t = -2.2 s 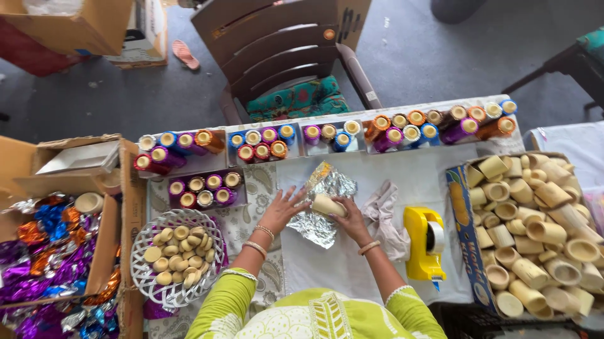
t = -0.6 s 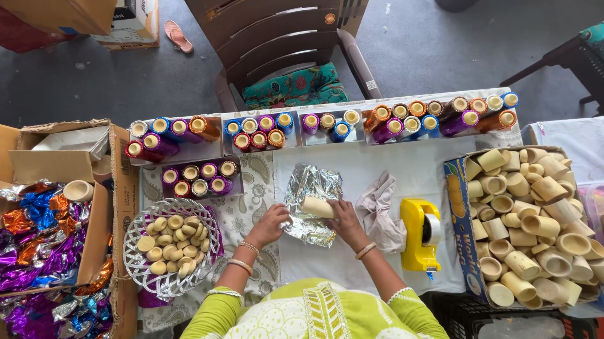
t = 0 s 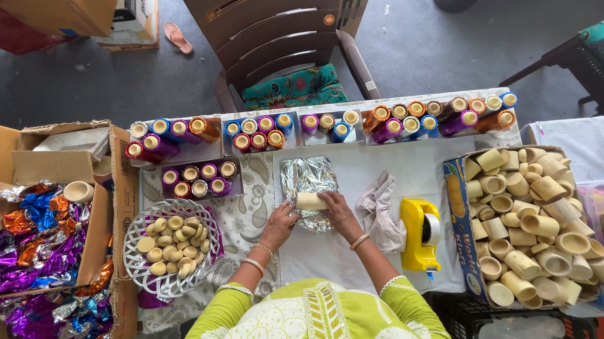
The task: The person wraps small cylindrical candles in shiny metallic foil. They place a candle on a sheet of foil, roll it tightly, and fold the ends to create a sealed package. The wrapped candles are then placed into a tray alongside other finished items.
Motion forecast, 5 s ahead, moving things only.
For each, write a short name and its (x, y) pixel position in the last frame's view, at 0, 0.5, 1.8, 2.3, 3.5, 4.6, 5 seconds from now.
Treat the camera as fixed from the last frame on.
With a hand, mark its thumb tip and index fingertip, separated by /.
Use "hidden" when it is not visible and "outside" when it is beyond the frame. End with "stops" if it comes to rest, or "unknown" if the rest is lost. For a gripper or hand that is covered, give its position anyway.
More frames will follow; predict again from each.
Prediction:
left hand: (294, 222)/(299, 217) (292, 212)/(290, 207) (308, 210)/(315, 197) (305, 206)/(314, 193) (303, 211)/(310, 192) stops
right hand: (322, 211)/(318, 193) (314, 224)/(316, 194) (319, 195)/(320, 190) (329, 189)/(330, 188) (334, 188)/(335, 190) (313, 212)/(315, 192) (316, 212)/(314, 185)

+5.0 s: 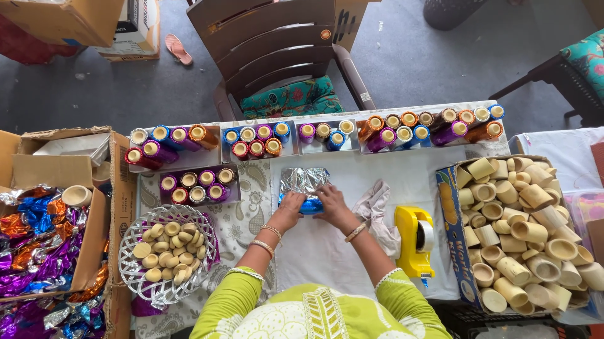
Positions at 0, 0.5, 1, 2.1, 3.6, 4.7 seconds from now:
left hand: (301, 217)/(306, 199) (297, 215)/(294, 196) (304, 217)/(307, 198) (303, 211)/(304, 198) (290, 199)/(289, 181) (306, 210)/(306, 202)
right hand: (314, 218)/(313, 192) (313, 216)/(307, 196) (313, 217)/(309, 196) (309, 190)/(310, 184) (316, 210)/(309, 206) (319, 210)/(310, 206)

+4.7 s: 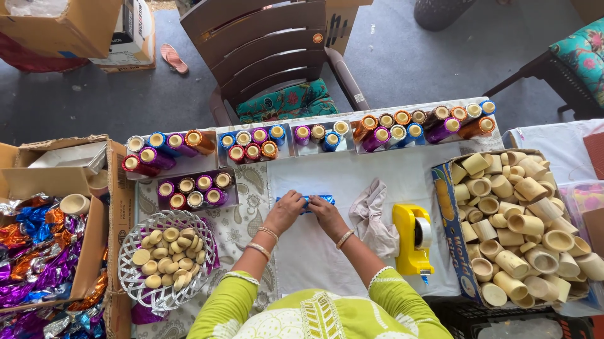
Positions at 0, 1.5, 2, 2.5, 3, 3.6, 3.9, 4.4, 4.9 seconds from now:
left hand: (303, 210)/(303, 202) (299, 204)/(302, 198) (299, 205)/(301, 198) (298, 205)/(301, 198) (299, 206)/(301, 199) (302, 210)/(301, 200) (301, 210)/(301, 200) (299, 211)/(298, 199) (293, 212)/(290, 192)
right hand: (316, 210)/(308, 205) (324, 207)/(325, 212) (319, 205)/(320, 209) (310, 208)/(310, 212) (309, 209)/(310, 213) (309, 209)/(309, 214) (329, 210)/(334, 208) (305, 211)/(303, 191) (307, 211)/(304, 192)

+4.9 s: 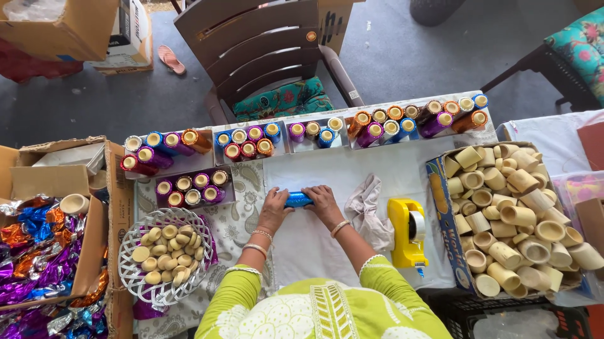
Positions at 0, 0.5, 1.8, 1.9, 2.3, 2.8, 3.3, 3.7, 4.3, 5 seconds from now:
left hand: (292, 209)/(287, 190) (279, 197)/(279, 190) (300, 210)/(296, 191) (300, 210)/(297, 190) (299, 201)/(294, 184) (291, 198)/(295, 192) (291, 201)/(295, 193) stops
right hand: (305, 208)/(301, 189) (304, 209)/(300, 189) (311, 209)/(306, 189) (311, 209)/(306, 189) (319, 204)/(320, 182) (335, 222)/(337, 208) (311, 211)/(309, 190) (298, 210)/(299, 190) (316, 195)/(320, 188) (310, 189)/(324, 192)

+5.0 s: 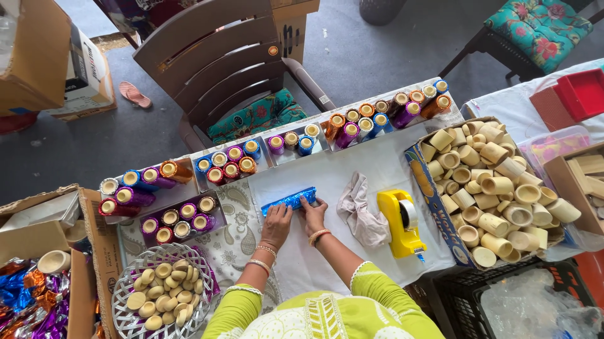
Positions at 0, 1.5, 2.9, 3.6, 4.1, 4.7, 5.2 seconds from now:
left hand: (288, 215)/(289, 205) (296, 211)/(298, 194) (288, 200)/(288, 197) (286, 201)/(286, 197) (285, 199)/(284, 194) (285, 205)/(284, 200) (287, 210)/(287, 203)
right hand: (302, 197)/(316, 197) (299, 208)/(299, 198) (298, 201)/(298, 194) (296, 200)/(294, 194) (289, 202)/(287, 191) (291, 202)/(284, 192) (293, 202)/(291, 197)

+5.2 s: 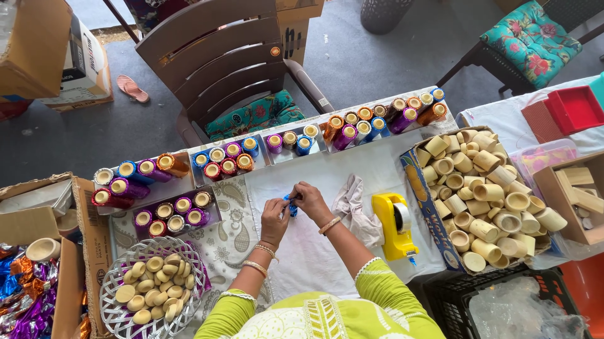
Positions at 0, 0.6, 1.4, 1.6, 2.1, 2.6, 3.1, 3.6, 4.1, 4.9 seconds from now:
right hand: (293, 200)/(291, 196) (296, 202)/(296, 199) (299, 200)/(296, 198) (298, 202)/(294, 197) (294, 204)/(294, 200) (300, 214)/(291, 203) (308, 206)/(302, 197) (295, 204)/(291, 193) stops

